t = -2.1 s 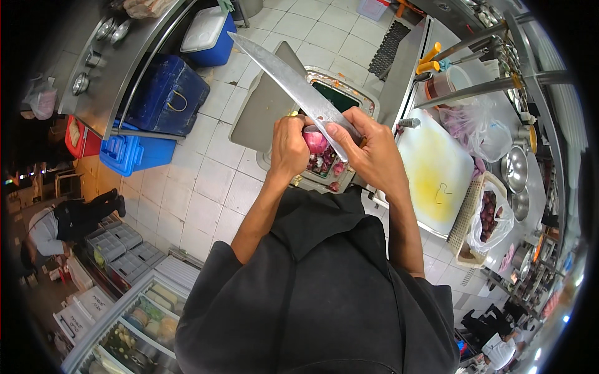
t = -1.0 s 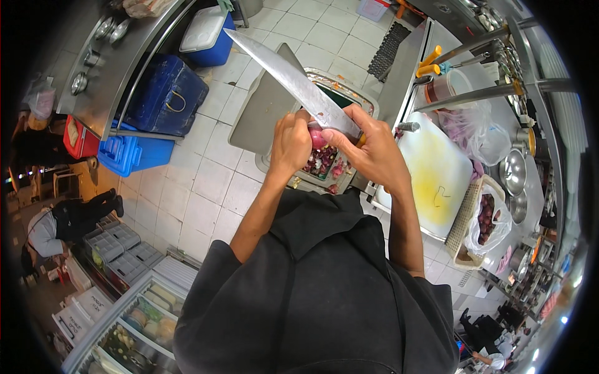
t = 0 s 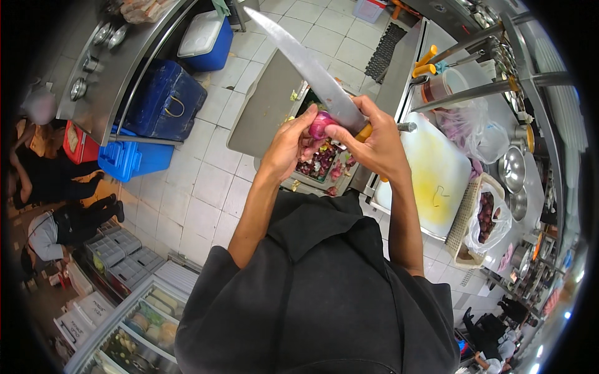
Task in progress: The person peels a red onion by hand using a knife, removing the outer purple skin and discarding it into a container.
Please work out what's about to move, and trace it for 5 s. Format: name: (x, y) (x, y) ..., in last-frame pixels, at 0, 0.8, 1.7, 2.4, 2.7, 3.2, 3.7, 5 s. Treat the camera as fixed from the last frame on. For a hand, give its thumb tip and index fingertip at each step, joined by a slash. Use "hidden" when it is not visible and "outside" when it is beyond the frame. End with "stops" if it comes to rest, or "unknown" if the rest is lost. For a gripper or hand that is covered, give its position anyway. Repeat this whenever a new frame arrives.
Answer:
large knife with yellow handle: (328, 92) (338, 126) (360, 156) (388, 179) (393, 171) (396, 170) (373, 110) (335, 86)
red onion: (321, 125) (287, 127) (410, 133) hidden hidden hidden hidden hidden
red onion: hidden hidden hidden hidden hidden (468, 177) (352, 135) (345, 114)
left hand: (309, 102)/(323, 125) (276, 113)/(313, 112) (412, 130)/(414, 122) (488, 193)/(488, 188) (462, 228)/(469, 220) (474, 166)/(471, 178) (338, 118)/(358, 119) (341, 84)/(360, 101)
right hand: (329, 127)/(346, 109) (328, 141)/(346, 131) (364, 169)/(367, 164) (388, 188)/(386, 180) (398, 190)/(395, 177) (401, 189)/(396, 189) (362, 151)/(382, 152) (341, 126)/(362, 109)

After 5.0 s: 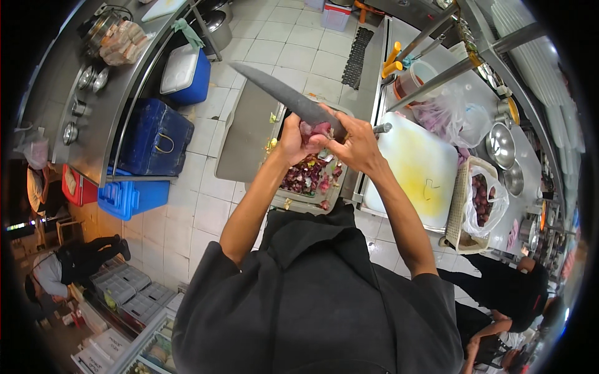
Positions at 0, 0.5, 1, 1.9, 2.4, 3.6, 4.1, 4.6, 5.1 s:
large knife with yellow handle: (301, 105) (308, 112) (311, 134) (314, 115) (313, 112) (314, 104) (319, 99) (316, 104) (323, 102)
red onion: (315, 129) (318, 125) (292, 121) (291, 139) (301, 134) (314, 129) (317, 123) (321, 128) (324, 124)
left hand: (308, 101)/(328, 113) (295, 109)/(315, 111) (272, 116)/(291, 108) (277, 118)/(301, 124) (285, 118)/(304, 118) (302, 107)/(323, 106) (303, 105)/(318, 102) (309, 105)/(331, 112) (310, 112)/(324, 111)
right hand: (313, 141)/(331, 121) (327, 129)/(342, 119) (316, 156)/(336, 146) (307, 146)/(334, 147) (300, 147)/(339, 143) (316, 135)/(339, 121) (316, 133)/(343, 122) (320, 136)/(346, 128) (329, 126)/(358, 127)

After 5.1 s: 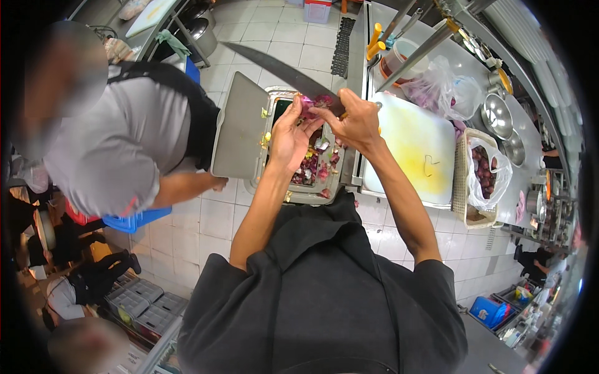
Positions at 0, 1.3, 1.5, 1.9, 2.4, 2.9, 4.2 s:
large knife with yellow handle: (305, 86) (314, 95) (310, 95) (311, 93) (306, 91) (295, 99) (308, 93)
red onion: (309, 108) (288, 126) (289, 125) (293, 124) (290, 123) (282, 124) (288, 118)
left hand: (294, 97)/(308, 95) (270, 123)/(287, 115) (273, 124)/(290, 116) (281, 124)/(295, 109) (279, 121)/(288, 106) (281, 124)/(280, 105) (291, 123)/(279, 100)
right hand: (314, 108)/(344, 106) (309, 120)/(315, 118) (307, 116)/(312, 115) (309, 113)/(318, 115) (300, 118)/(313, 114) (293, 129)/(305, 118) (295, 122)/(312, 113)

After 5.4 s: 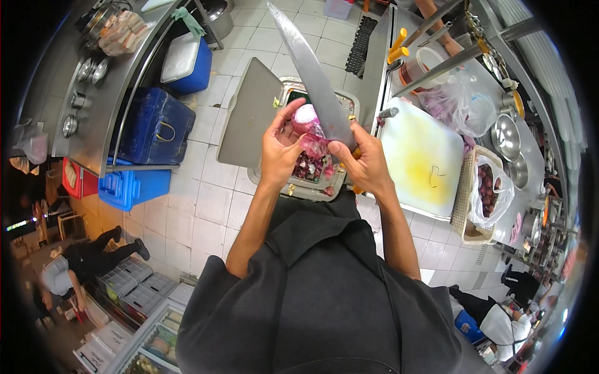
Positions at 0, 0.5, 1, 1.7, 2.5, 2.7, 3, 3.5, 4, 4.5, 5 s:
large knife with yellow handle: (325, 101) (273, 130) (331, 100) (320, 102) (342, 92) (330, 99) (326, 104) (342, 98) (326, 102) (319, 99) (313, 97)
left hand: (315, 131)/(300, 99) (296, 133)/(300, 105) (318, 143)/(303, 104) (310, 135)/(304, 101) (295, 130)/(307, 96) (301, 137)/(312, 100) (306, 141)/(311, 100) (308, 131)/(305, 95) (306, 139)/(311, 101) (310, 138)/(304, 100) (300, 132)/(294, 101)
right hand: (330, 139)/(342, 138) (300, 166)/(314, 149) (315, 143)/(346, 127) (321, 137)/(333, 136) (324, 128)/(345, 121) (318, 135)/(339, 130) (317, 136)/(337, 134) (319, 138)/(345, 127) (316, 137)/(334, 129) (315, 138)/(333, 128) (316, 127)/(334, 122)

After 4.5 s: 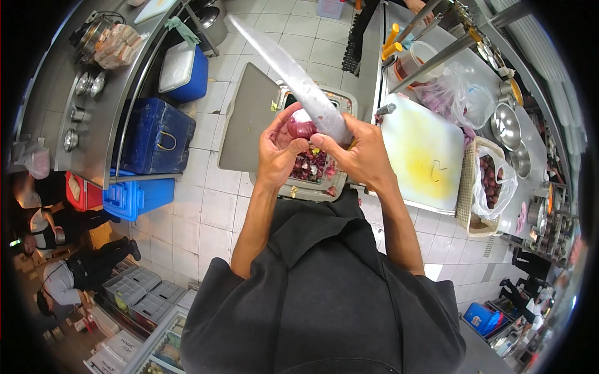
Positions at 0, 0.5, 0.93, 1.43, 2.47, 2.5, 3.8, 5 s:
large knife with yellow handle: (314, 100) (308, 99) (321, 96) (327, 111) (353, 104) (356, 104) (384, 157) (407, 150)
red onion: (302, 125) (292, 124) (301, 125) (295, 120) (310, 126) (307, 127) (470, 116) hidden
left hand: (307, 140)/(300, 102) (297, 134)/(291, 104) (293, 128)/(303, 105) (309, 126)/(296, 98) (320, 131)/(316, 110) (316, 130)/(313, 111) (475, 124)/(476, 110) (466, 186)/(470, 172)
right hand: (312, 139)/(330, 128) (312, 129)/(331, 122) (325, 120)/(340, 121) (322, 125)/(327, 127) (343, 120)/(338, 134) (346, 120)/(340, 133) (382, 168)/(389, 164) (408, 173)/(408, 159)

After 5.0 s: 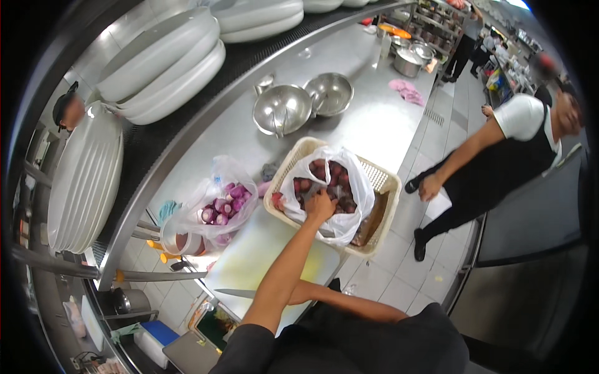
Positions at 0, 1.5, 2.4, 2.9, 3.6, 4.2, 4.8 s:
large knife with yellow handle: (255, 295) (204, 337) (179, 359) (177, 351) (175, 355) (178, 361) (186, 361)
dark red onion: hidden (215, 362) (194, 364) (194, 353) (194, 353) (195, 352) (197, 362)
left hand: (336, 198)/(324, 184) (199, 360)/(203, 356) (185, 366)/(184, 360) (185, 357)/(187, 350) (179, 351)/(181, 345) (185, 352)/(191, 353) (190, 365)/(192, 358)
right hand: (275, 304)/(266, 292) (214, 353)/(214, 339) outside/(196, 352) (193, 367)/(190, 343) (187, 368)/(190, 344) (189, 369)/(192, 353) (194, 366)/(191, 350)

